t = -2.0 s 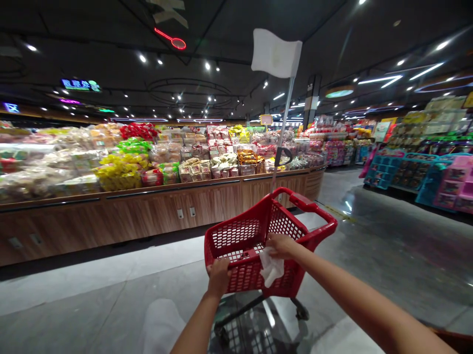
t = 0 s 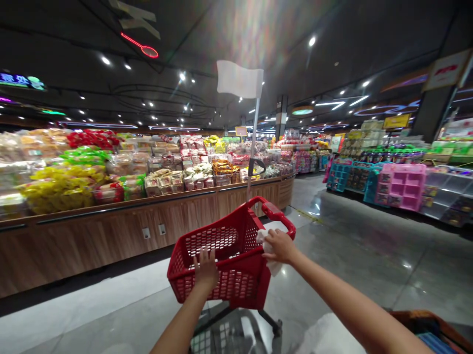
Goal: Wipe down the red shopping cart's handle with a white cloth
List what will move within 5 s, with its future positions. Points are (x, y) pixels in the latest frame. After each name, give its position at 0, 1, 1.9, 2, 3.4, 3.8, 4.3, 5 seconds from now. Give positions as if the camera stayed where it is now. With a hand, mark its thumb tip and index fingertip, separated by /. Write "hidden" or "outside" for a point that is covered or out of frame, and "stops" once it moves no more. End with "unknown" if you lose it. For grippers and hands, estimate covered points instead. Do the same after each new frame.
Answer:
red shopping cart: (229, 258) (218, 259) (193, 264) (189, 264) (193, 258) (201, 259) (211, 265) (229, 268)
white cloth: (271, 241) (276, 266) (241, 234) (230, 244) (224, 255) (194, 258) (201, 282) (199, 284)
left hand: (211, 269)/(212, 252) (251, 259)/(256, 262) (219, 249)/(211, 241) (213, 249)/(207, 242) (194, 253)/(186, 253) (186, 259)/(186, 255) (173, 268)/(179, 264) (191, 260)/(195, 257)
right hand: (266, 251)/(266, 242) (271, 255)/(263, 261) (241, 237)/(233, 236) (234, 239)/(225, 237) (227, 251)/(221, 250) (197, 252)/(191, 240) (198, 262)/(195, 262) (202, 264)/(198, 257)

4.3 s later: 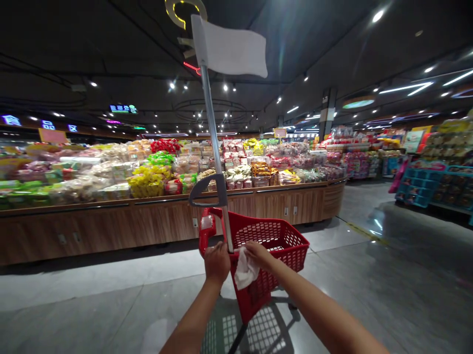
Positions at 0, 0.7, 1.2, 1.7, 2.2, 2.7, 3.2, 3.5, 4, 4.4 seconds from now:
red shopping cart: (255, 256) (273, 262) (274, 261) (267, 261) (262, 262) (262, 266) (262, 264) (261, 263) (259, 263) (257, 260)
white cloth: (245, 268) (245, 269) (263, 275) (264, 277) (263, 282) (267, 284) (260, 282) (266, 283) (285, 287) (266, 279)
left hand: (224, 249)/(228, 248) (239, 247)/(241, 245) (261, 257)/(263, 244) (259, 259)/(253, 246) (241, 259)/(242, 259) (239, 260)/(239, 262) (240, 258)/(239, 262) (242, 256)/(242, 260) (239, 256)/(238, 259) (259, 264)/(258, 265)
right hand: (243, 251)/(240, 250) (248, 252)/(243, 245) (264, 261)/(257, 251) (267, 263)/(263, 255) (264, 268)/(262, 264) (270, 274)/(270, 272) (264, 272)/(265, 272) (267, 277)/(264, 266) (284, 275)/(284, 274) (267, 270)/(265, 267)

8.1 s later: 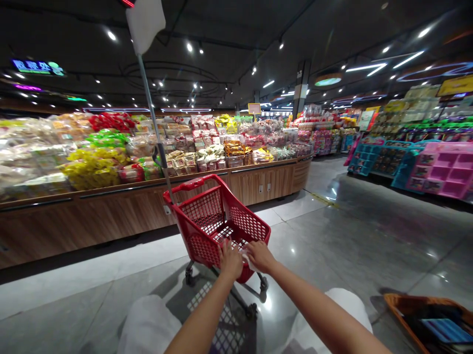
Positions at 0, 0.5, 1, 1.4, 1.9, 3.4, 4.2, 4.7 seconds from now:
red shopping cart: (218, 228) (218, 225) (219, 224) (217, 226) (221, 226) (237, 210) (235, 211) (246, 215)
white cloth: (248, 260) (245, 264) (246, 254) (254, 242) (232, 261) hidden (233, 223) (230, 232)
left hand: (237, 252)/(236, 245) (235, 255)/(235, 242) (229, 256)/(232, 241) (224, 256)/(228, 241) (219, 255)/(224, 239) (239, 232)/(239, 235) (225, 229)/(223, 234) (224, 232)/(223, 233)
right hand: (246, 254)/(243, 251) (245, 262)/(244, 258) (245, 261)/(244, 255) (255, 250)/(251, 245) (234, 265)/(231, 258) unknown

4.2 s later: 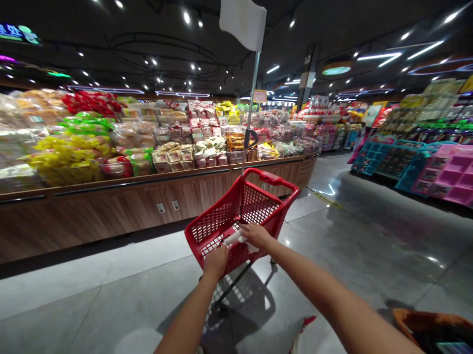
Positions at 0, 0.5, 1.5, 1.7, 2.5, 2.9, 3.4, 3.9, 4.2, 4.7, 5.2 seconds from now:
red shopping cart: (240, 223) (254, 230) (270, 252) (270, 251) (275, 257) (271, 257) (273, 258) (277, 260) (276, 262) (264, 264) (257, 267)
white cloth: (238, 238) (234, 251) (264, 258) (258, 260) (257, 268) (296, 270) (246, 286) (269, 273) (249, 288) (301, 260) (298, 258)
left hand: (228, 247)/(226, 251) (227, 252)/(226, 251) (233, 265)/(231, 265) (232, 264)/(230, 264) (233, 270)/(230, 270) (230, 272)/(229, 272) (231, 273)/(229, 278) (233, 274)/(231, 276) (226, 277)/(226, 279) (217, 267)/(219, 267) (263, 265)/(264, 269)
right hand: (245, 238)/(244, 236) (236, 252)/(234, 250) (271, 259)/(267, 258) (260, 262)/(257, 261) (259, 268)/(258, 267) (285, 264)/(285, 258) (243, 279)/(243, 276) (267, 274)/(269, 273) (247, 284)/(248, 278) (308, 268)/(298, 256) (318, 269)/(302, 260)

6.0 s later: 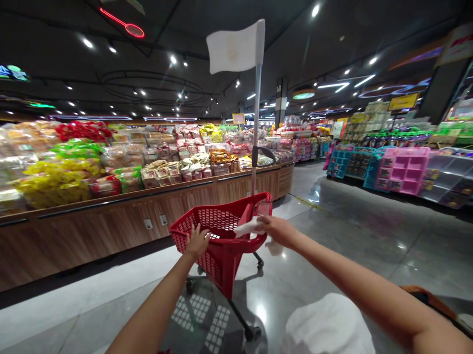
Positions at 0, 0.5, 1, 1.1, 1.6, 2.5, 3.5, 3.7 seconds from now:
red shopping cart: (222, 238) (216, 238) (212, 235) (211, 235) (208, 236) (192, 239) (201, 245) (204, 242)
white cloth: (250, 228) (249, 214) (241, 215) (234, 214) (235, 220) (224, 252) (223, 249) (216, 251)
left hand: (209, 236)/(211, 232) (246, 232)/(243, 220) (226, 240)/(225, 228) (221, 240)/(221, 230) (207, 243)/(209, 234) (207, 223)/(205, 211) (210, 247)/(206, 248) (194, 247)/(191, 251)
right hand: (265, 235)/(255, 230) (256, 222)/(246, 216) (239, 217)/(234, 211) (232, 223)/(226, 215) (232, 213)/(230, 215) (220, 241)/(210, 239) (224, 242)/(214, 234) (216, 241)/(208, 236)

